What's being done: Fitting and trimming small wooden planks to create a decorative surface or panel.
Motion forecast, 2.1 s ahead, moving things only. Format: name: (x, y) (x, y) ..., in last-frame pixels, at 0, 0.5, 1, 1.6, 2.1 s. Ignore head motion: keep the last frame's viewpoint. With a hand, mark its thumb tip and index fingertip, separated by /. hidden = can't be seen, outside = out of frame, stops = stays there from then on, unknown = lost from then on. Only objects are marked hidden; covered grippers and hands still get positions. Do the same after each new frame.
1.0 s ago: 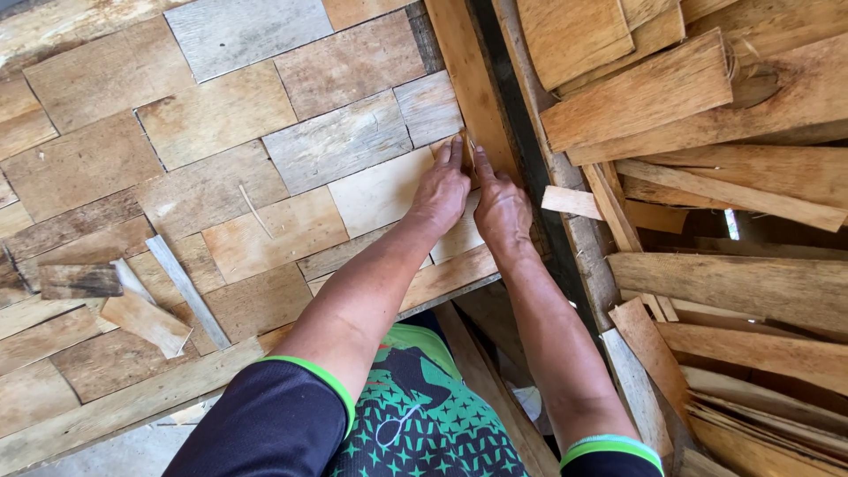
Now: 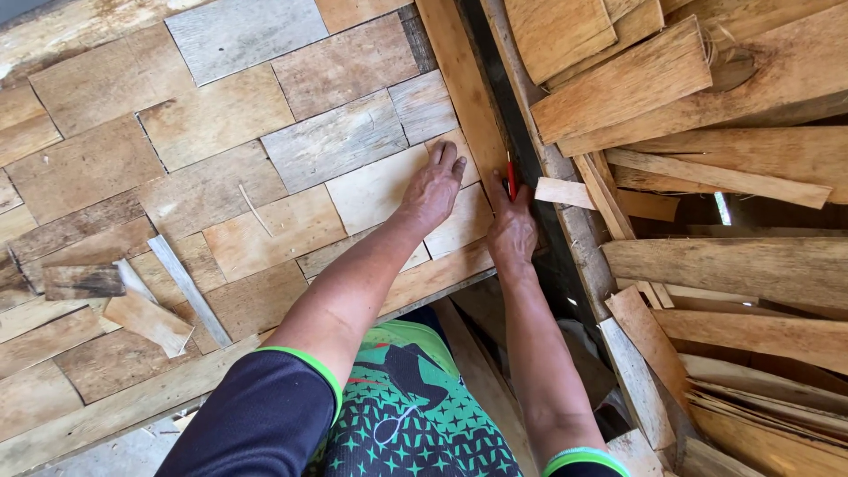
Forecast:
red-handled craft knife: (511, 179) (509, 179) (504, 159) (495, 158) (502, 163)
left hand: (456, 175)/(456, 159) (448, 183)/(451, 164) (457, 229)/(452, 184) (453, 229)/(447, 186) (436, 241)/(435, 194)
right hand: (506, 219)/(495, 174) (498, 210)/(495, 175) (492, 188)/(489, 160) (485, 188)/(479, 160) (491, 194)/(482, 160)

